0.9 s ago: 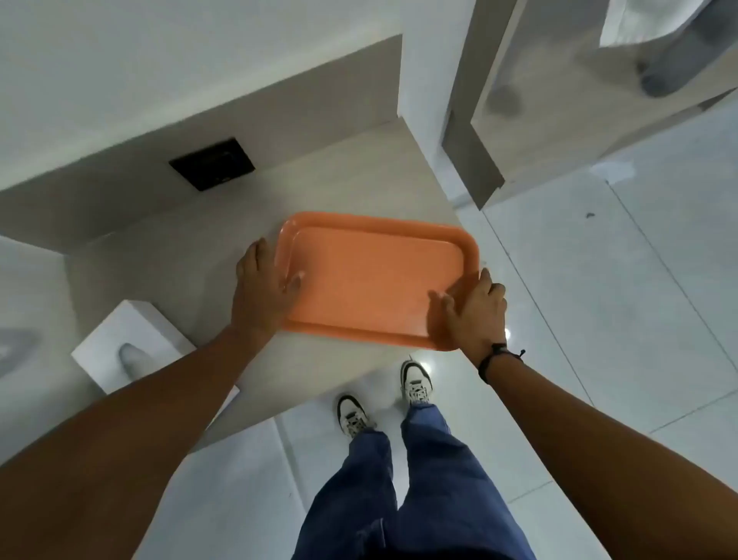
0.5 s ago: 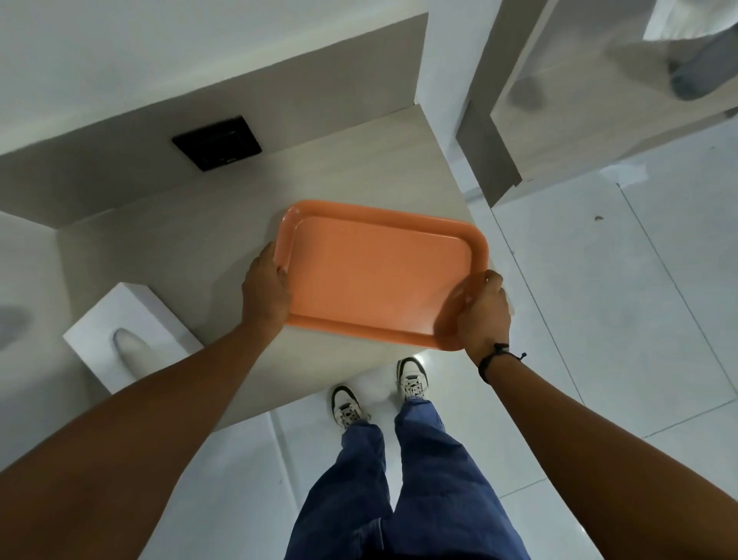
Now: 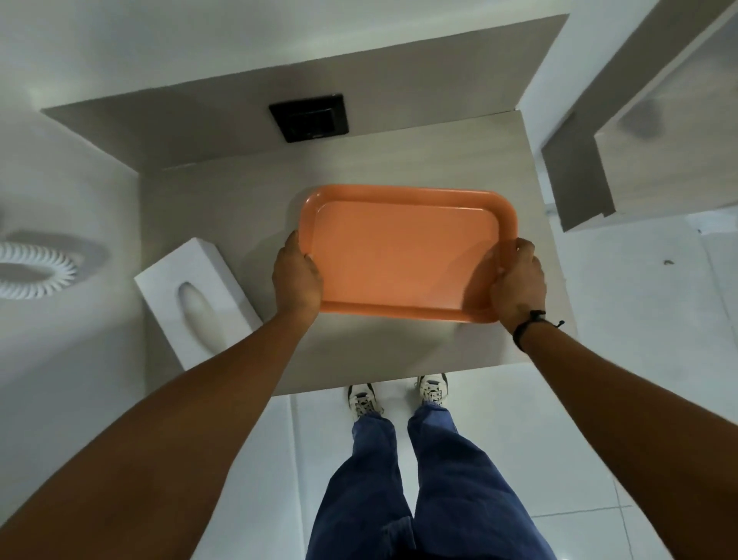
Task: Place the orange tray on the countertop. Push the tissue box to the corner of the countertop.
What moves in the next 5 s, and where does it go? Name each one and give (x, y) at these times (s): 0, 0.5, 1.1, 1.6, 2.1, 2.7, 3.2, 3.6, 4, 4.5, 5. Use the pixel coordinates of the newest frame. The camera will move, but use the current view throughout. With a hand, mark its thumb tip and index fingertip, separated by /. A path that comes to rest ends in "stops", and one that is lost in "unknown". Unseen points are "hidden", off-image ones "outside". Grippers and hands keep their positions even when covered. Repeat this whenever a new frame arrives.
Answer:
orange plastic tray: (407, 253) (375, 227) (369, 218) (365, 206) (359, 189) stops
white tissue box: (201, 312) (201, 312) (201, 312) (201, 312) (201, 312) (201, 316) (204, 316) (192, 289) (182, 250) (172, 230) (169, 230)
left hand: (301, 255)/(298, 235) (272, 248)/(261, 229) (328, 268)/(296, 233) (332, 268)/(298, 233) (326, 250)/(293, 215) (241, 288)/(175, 276) (238, 307)/(167, 308) (226, 287)/(158, 277) (212, 254)/(149, 231) (203, 235)/(139, 206) (216, 293)/(167, 278)
right hand: (510, 263)/(514, 249) (477, 226)/(479, 205) (416, 267)/(437, 224) (414, 258)/(435, 219) (408, 240)/(428, 198) (298, 331)/(287, 274) (305, 349)/(279, 312) (305, 348)/(279, 310) (305, 347)/(279, 311) (306, 353)/(280, 313) (190, 234)/(200, 219)

